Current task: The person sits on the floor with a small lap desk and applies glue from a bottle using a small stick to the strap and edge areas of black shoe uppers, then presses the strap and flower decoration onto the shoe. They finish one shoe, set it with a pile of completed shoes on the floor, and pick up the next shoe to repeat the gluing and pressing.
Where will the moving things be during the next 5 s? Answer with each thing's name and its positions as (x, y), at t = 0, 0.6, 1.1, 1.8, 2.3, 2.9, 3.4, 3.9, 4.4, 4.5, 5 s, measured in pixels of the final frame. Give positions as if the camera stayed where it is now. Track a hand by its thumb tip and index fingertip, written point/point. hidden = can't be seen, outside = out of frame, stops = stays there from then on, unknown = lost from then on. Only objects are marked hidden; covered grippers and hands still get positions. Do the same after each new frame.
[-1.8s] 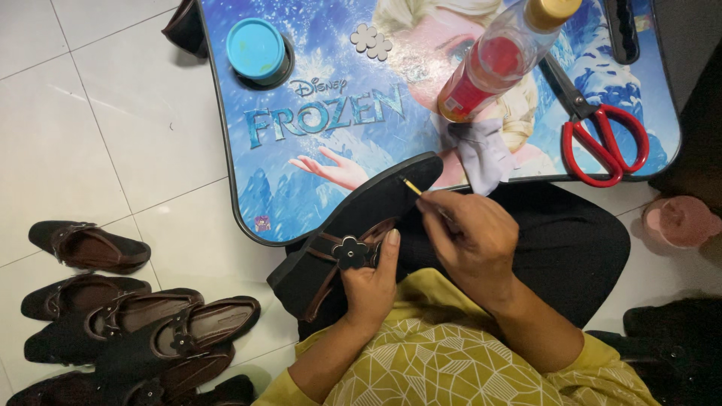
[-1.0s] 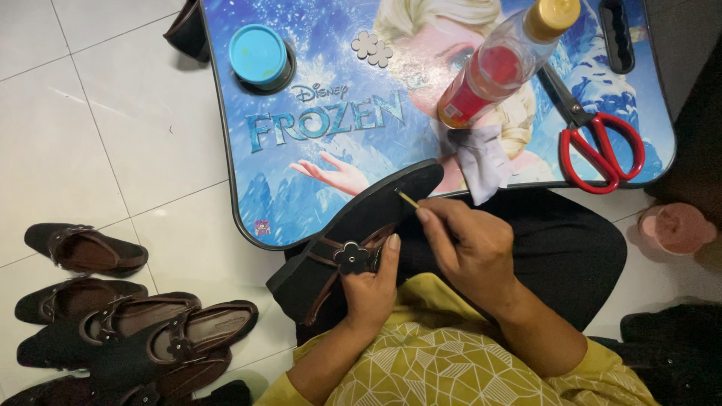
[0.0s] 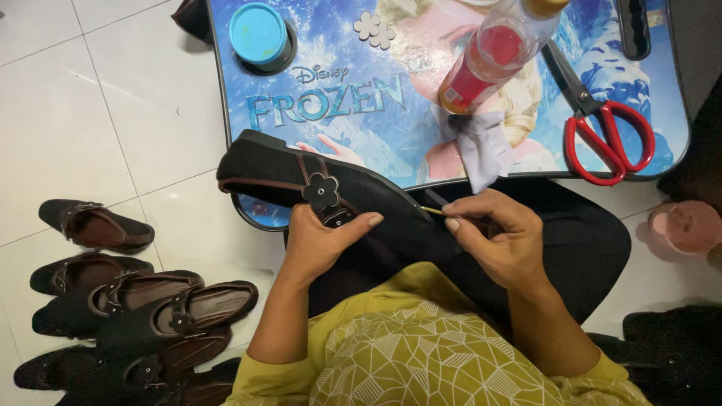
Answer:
left hand: (376, 215)/(358, 217) (374, 217)/(356, 220) (375, 217)/(358, 211) (376, 217)/(361, 208) (369, 217)/(356, 207) (366, 201)/(355, 206) stops
right hand: (453, 221)/(452, 209) (444, 224)/(441, 213) (448, 219)/(443, 211) (448, 210)/(443, 204) (442, 207)/(439, 203) (459, 219)/(456, 213) (463, 218)/(461, 212) (462, 221)/(460, 210) (458, 222)/(455, 214) stops

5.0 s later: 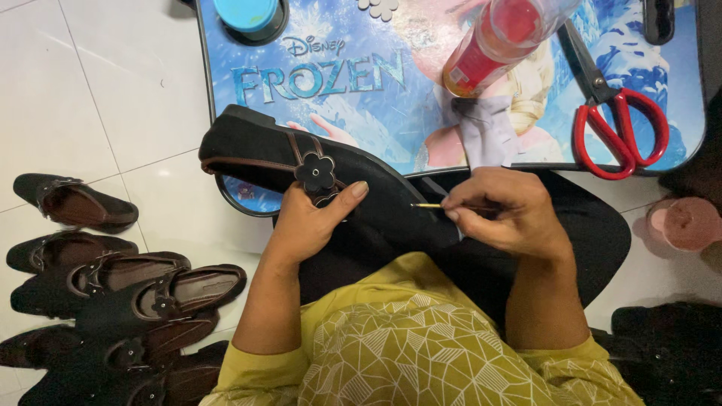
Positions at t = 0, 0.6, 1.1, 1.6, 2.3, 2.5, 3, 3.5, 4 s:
thin glue brush stick: (449, 206) (437, 204) (440, 195) (453, 212) (457, 214) (456, 207) (461, 212) (461, 211) (458, 206)
left hand: (360, 190)/(348, 195) (362, 190)/(351, 195) (362, 189)/(350, 195) (363, 186)/(348, 195) (363, 184)/(352, 192) (363, 184)/(353, 192) (365, 177)/(351, 189) stops

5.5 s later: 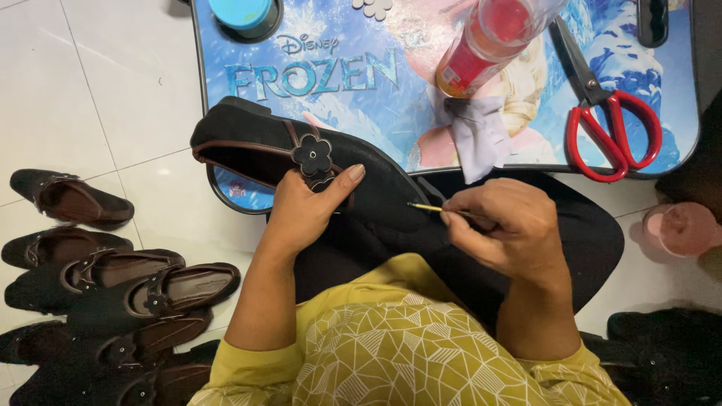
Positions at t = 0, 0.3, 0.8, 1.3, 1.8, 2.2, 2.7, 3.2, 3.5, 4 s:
thin glue brush stick: (447, 211) (446, 214) (443, 204) (448, 202) (441, 195) (441, 209) (440, 210) (440, 198) (450, 207) (449, 213)

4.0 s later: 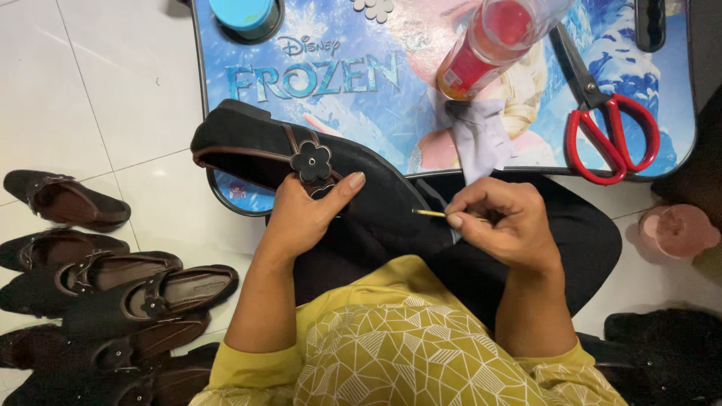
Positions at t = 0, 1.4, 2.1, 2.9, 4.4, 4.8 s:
black shoe with flower strap: (319, 173) (313, 216) (319, 222) (320, 221) (311, 206) (309, 205)
thin glue brush stick: (450, 215) (423, 177) (394, 207) (410, 195) (411, 161) (393, 175)
left hand: (360, 184)/(344, 188) (366, 201)/(362, 192) (377, 206)/(373, 192) (379, 203)/(373, 191) (352, 188)/(348, 180) (351, 186)/(350, 182)
right hand: (461, 214)/(464, 210) (409, 184)/(414, 175) (402, 199)/(407, 190) (408, 196)/(412, 184) (407, 163)/(406, 156) (395, 169)/(400, 161)

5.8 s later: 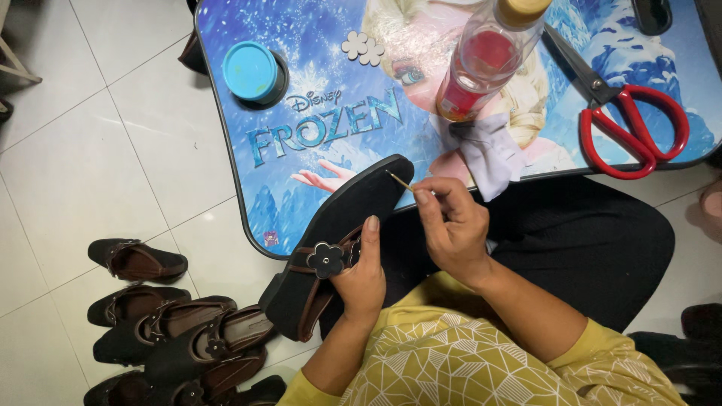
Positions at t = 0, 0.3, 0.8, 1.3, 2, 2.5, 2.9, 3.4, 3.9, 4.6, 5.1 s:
black shoe with flower strap: (335, 246) (336, 247) (333, 239) (328, 234) (329, 234) (331, 232) (325, 224) (323, 216) (332, 188) (335, 184) (317, 163)
thin glue brush stick: (417, 196) (408, 203) (417, 191) (416, 187) (409, 180) (418, 183) (407, 194) (446, 151) (431, 146) stops
white cloth rag: (489, 153) (489, 153) (489, 153) (489, 153) (489, 153) (489, 153) (489, 153) (489, 153) (480, 158) (358, 214) (376, 258)
left hand: (372, 222)/(370, 217) (374, 221)/(370, 222) (364, 219)/(347, 204) (351, 217)/(348, 213) (353, 215)/(350, 213) (354, 214)/(350, 211) (338, 210)/(339, 198) (312, 201)/(329, 195) (298, 188)/(290, 224) (285, 274)/(213, 221) (196, 249)/(229, 224)
right hand: (418, 197)/(418, 191) (409, 202)/(409, 198) (417, 193)/(418, 187) (415, 189)/(414, 184) (409, 181)/(410, 177) (418, 187)/(416, 183) (411, 191)/(412, 187) (444, 154)/(449, 147) (478, 149)/(481, 139) (382, 204)/(373, 195) (385, 231)/(383, 223)

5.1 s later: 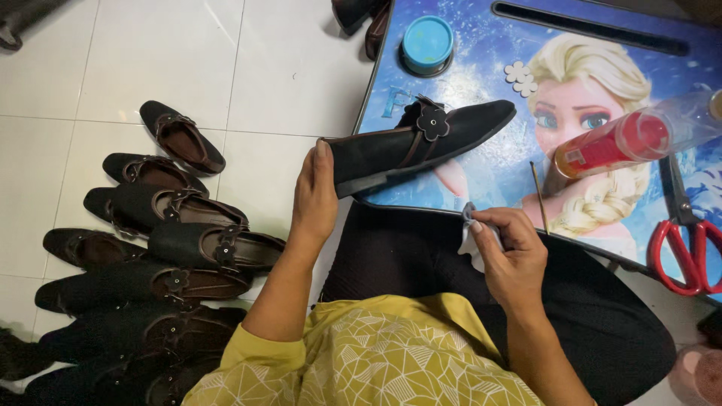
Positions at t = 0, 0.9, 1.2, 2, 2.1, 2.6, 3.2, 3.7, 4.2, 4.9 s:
black shoe with flower strap: (412, 147) (435, 160) (263, 89) (206, 109) stops
white cloth rag: (473, 237) (460, 224) (476, 219) (450, 202) (453, 200) (453, 198) (452, 160) (468, 140) (488, 180) (493, 156)
left hand: (322, 147)/(339, 147) (347, 166)/(349, 147) (201, 170)/(222, 148) (228, 108)/(189, 100) (227, 108)/(194, 101) (221, 109)/(170, 114) (269, 111)/(243, 100) (290, 109)/(260, 96) (294, 105)/(265, 91) outside
right hand: (476, 223)/(478, 216) (478, 200)/(475, 192) (503, 194)/(501, 184) (484, 180)/(486, 178) (487, 180)/(490, 178) (485, 166)/(486, 162) (495, 173)/(493, 160) (487, 168)/(489, 168) (502, 193)/(506, 188) (503, 174)/(502, 167)

